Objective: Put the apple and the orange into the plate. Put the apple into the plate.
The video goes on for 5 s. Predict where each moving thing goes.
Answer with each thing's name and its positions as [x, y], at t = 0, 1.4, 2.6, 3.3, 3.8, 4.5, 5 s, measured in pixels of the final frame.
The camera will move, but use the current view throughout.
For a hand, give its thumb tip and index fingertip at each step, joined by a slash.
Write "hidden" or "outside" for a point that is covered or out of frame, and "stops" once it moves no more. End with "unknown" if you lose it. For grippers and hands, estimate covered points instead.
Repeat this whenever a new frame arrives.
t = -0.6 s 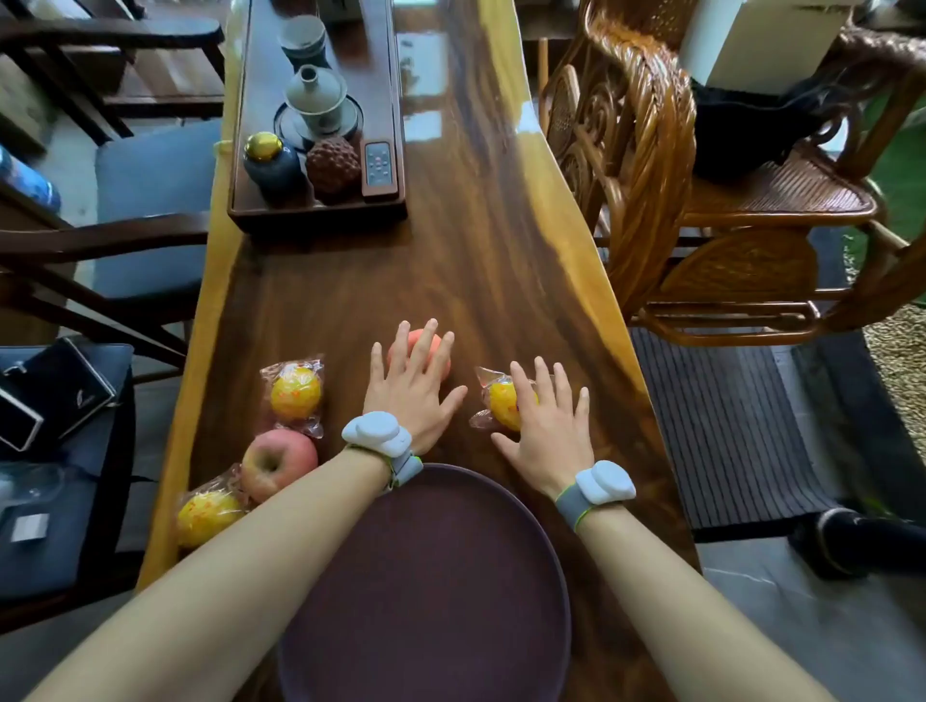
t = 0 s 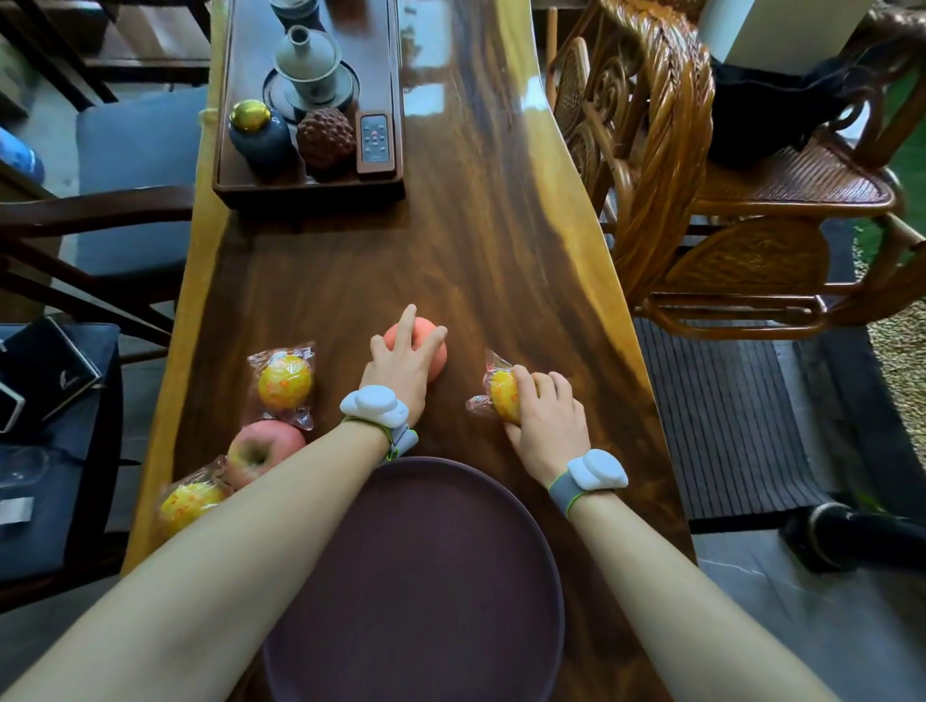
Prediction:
red apple: [417, 349] [398, 533] stops
plastic-wrapped orange with sticker: [506, 392] [487, 548] hidden [497, 550] stops
pink-yellow apple: [265, 453] [265, 453] [265, 453] [265, 453] [266, 456] [256, 459] [163, 524]
plastic-wrapped orange: [284, 381] [284, 381] [284, 381] [284, 381] [281, 387] [289, 379] [282, 435]
left hand: [401, 385]/[439, 331] [407, 576]/[410, 498] [355, 557]/[334, 506] [263, 482]/[212, 442] [292, 489]/[239, 431] [279, 492]/[241, 429] [229, 547]/[135, 481]
right hand: [509, 428]/[521, 374] [475, 589]/[504, 533] [430, 574]/[471, 513] [293, 418]/[279, 385] [308, 417]/[243, 380] [306, 418]/[264, 374] [260, 482]/[243, 411]

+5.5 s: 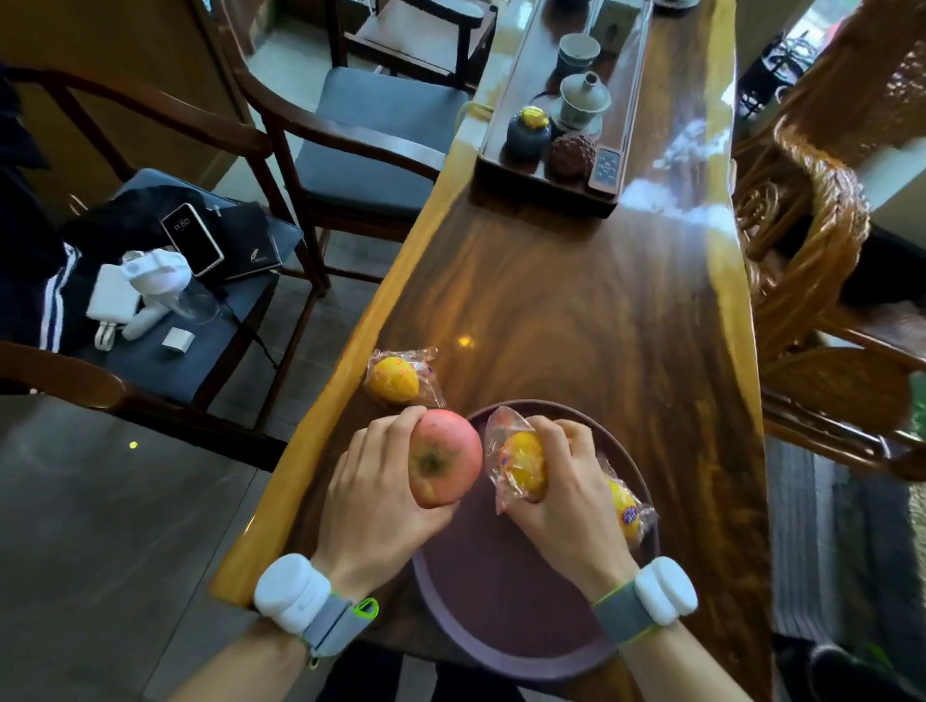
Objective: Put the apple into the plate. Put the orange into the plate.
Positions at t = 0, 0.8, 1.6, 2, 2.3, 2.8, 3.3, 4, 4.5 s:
pink-yellow apple: [438, 457] [458, 505] stops
plastic-wrapped orange: [522, 462] [517, 545] [514, 546] [516, 549] [525, 547] stops
plastic-wrapped orange: [395, 379] [395, 379] [395, 379] [395, 379] [407, 381] [409, 382] [580, 497] [590, 576] [585, 585]
left hand: [453, 508]/[422, 414] [457, 551]/[456, 471] [464, 546]/[455, 463] [419, 415]/[398, 356] [409, 408]/[408, 354] [413, 404]/[415, 366] [579, 525]/[596, 468] [567, 593]/[598, 559] [565, 617]/[600, 565]
right hand: [501, 497]/[525, 427] [505, 572]/[525, 517] [505, 576]/[523, 524] [494, 599]/[532, 519] [499, 600]/[543, 526] [503, 595]/[545, 525] [546, 612]/[595, 558] [575, 619]/[621, 592] [584, 606]/[607, 596]

